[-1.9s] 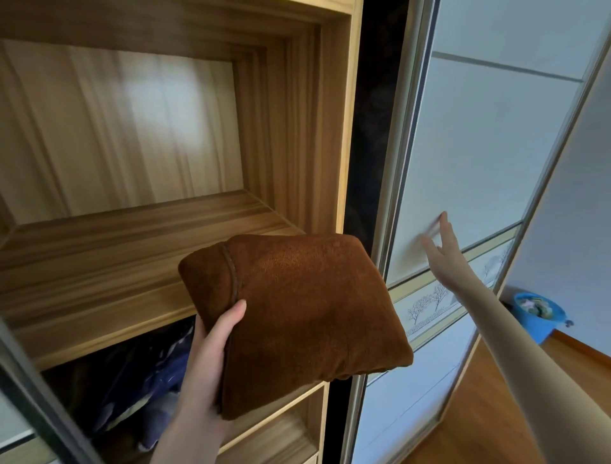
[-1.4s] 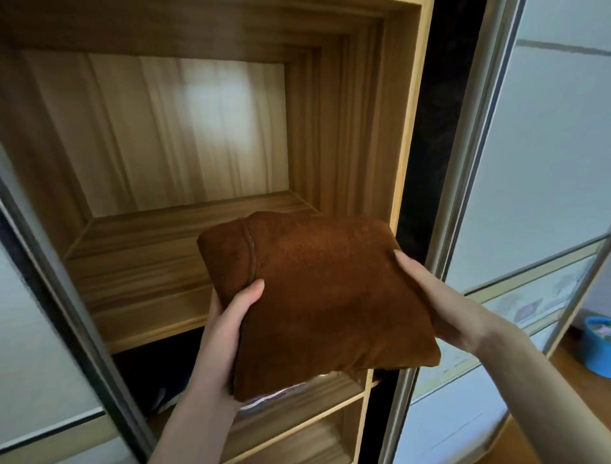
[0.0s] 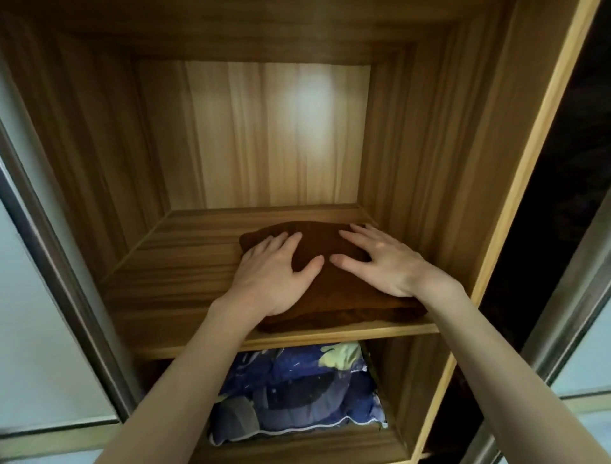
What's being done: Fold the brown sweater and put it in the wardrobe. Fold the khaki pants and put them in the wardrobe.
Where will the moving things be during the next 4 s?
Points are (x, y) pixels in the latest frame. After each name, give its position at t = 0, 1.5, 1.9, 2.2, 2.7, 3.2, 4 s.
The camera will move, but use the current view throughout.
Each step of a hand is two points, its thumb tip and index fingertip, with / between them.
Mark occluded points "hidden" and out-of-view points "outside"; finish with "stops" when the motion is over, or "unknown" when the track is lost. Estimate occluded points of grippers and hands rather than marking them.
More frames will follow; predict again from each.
left hand: (323, 252)/(301, 227) outside outside outside outside outside unknown

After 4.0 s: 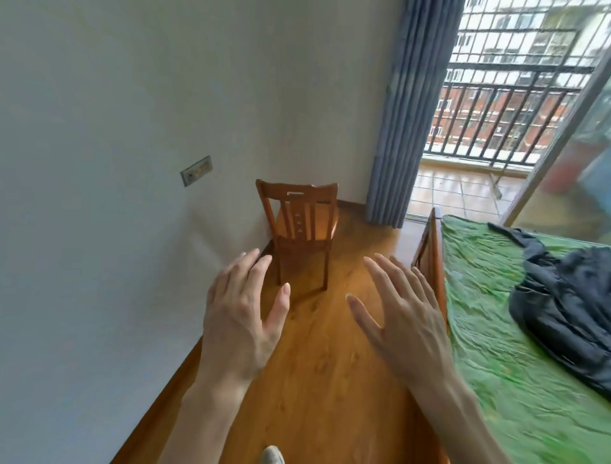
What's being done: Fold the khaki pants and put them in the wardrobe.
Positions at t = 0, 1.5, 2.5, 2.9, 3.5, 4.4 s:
left hand: (287, 288)/(269, 260) (410, 118)/(409, 114) (474, 93)/(478, 89) (515, 86)/(520, 82) (588, 88)/(599, 86) outside
right hand: (352, 296)/(369, 262) (427, 125)/(441, 122) (488, 96)/(503, 99) (526, 88)/(542, 92) (597, 92)/outside outside

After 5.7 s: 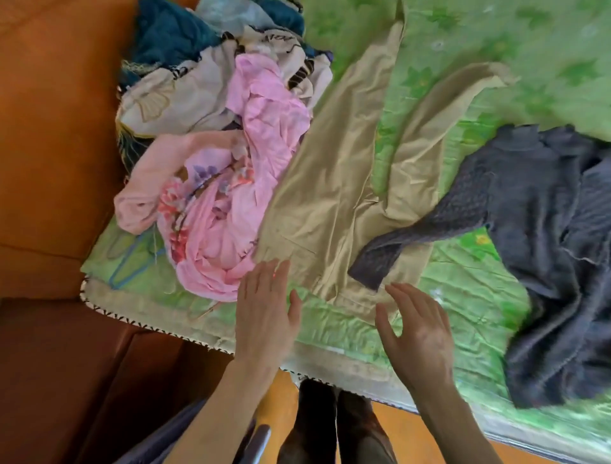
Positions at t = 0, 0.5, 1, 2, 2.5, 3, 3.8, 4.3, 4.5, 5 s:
khaki pants: (361, 196) (361, 196) (356, 204) (435, 141) outside outside outside outside outside outside
left hand: (291, 289)/(285, 262) (284, 284)/(298, 258) (271, 265)/(280, 255) (290, 128)/(288, 118) unknown
right hand: (382, 308)/(390, 291) (358, 324)/(364, 295) (394, 307)/(390, 297) outside unknown

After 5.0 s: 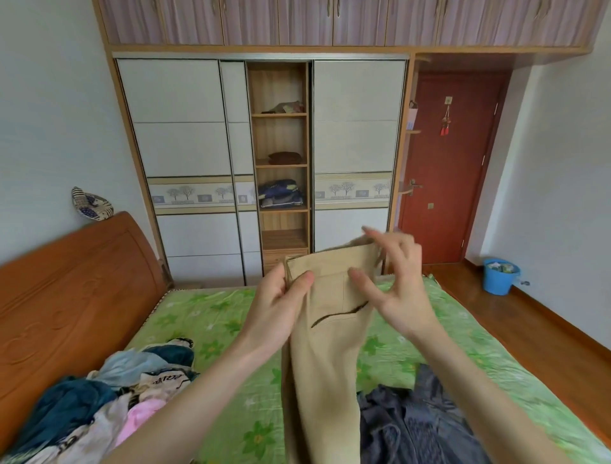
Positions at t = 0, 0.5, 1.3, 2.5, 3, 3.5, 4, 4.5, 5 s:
khaki pants: (327, 368) (330, 368) (303, 333) (297, 374) (303, 432) outside outside outside outside
left hand: (308, 274)/(316, 268) (298, 249)/(299, 230) (272, 232)/(249, 222) (254, 421)/(267, 412) outside outside outside outside outside
right hand: (353, 268)/(363, 230) (359, 272)/(365, 269) (313, 223)/(323, 220) (341, 431)/(332, 429) outside outside outside outside outside

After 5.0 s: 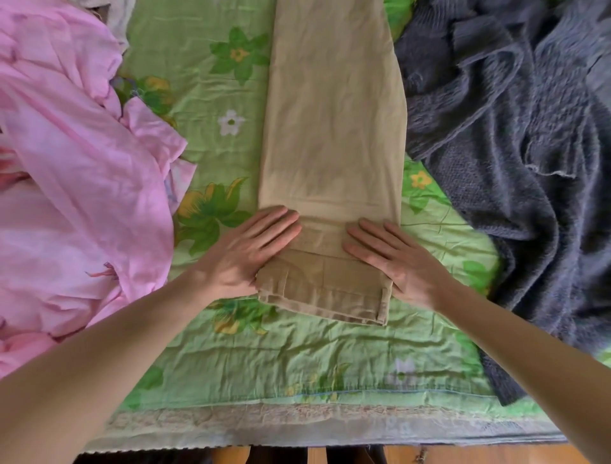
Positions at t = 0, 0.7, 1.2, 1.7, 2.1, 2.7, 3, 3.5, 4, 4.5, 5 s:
khaki pants: (332, 167) (339, 158) (339, 152) (338, 145) (340, 133) (339, 173) (345, 183) (339, 172) (330, 167) (330, 164) (330, 157)
left hand: (289, 277)/(296, 222) (291, 264)/(267, 292) (286, 227)/(279, 247) (336, 280)/(322, 216) (301, 265)/(322, 216) (304, 325)/(326, 272) (302, 341)/(338, 317) (291, 248)/(289, 243) (281, 242)/(275, 246) (286, 253)/(286, 219) (315, 265)/(297, 220)
right hand: (379, 276)/(348, 237) (393, 275)/(396, 288) (386, 227)/(398, 237) (350, 244)/(362, 209) (363, 281)/(369, 229) (393, 341)/(376, 296) (411, 353)/(405, 305) (406, 262)/(407, 276) (392, 226)/(404, 251) (368, 252)/(376, 218) (354, 257)/(364, 220)

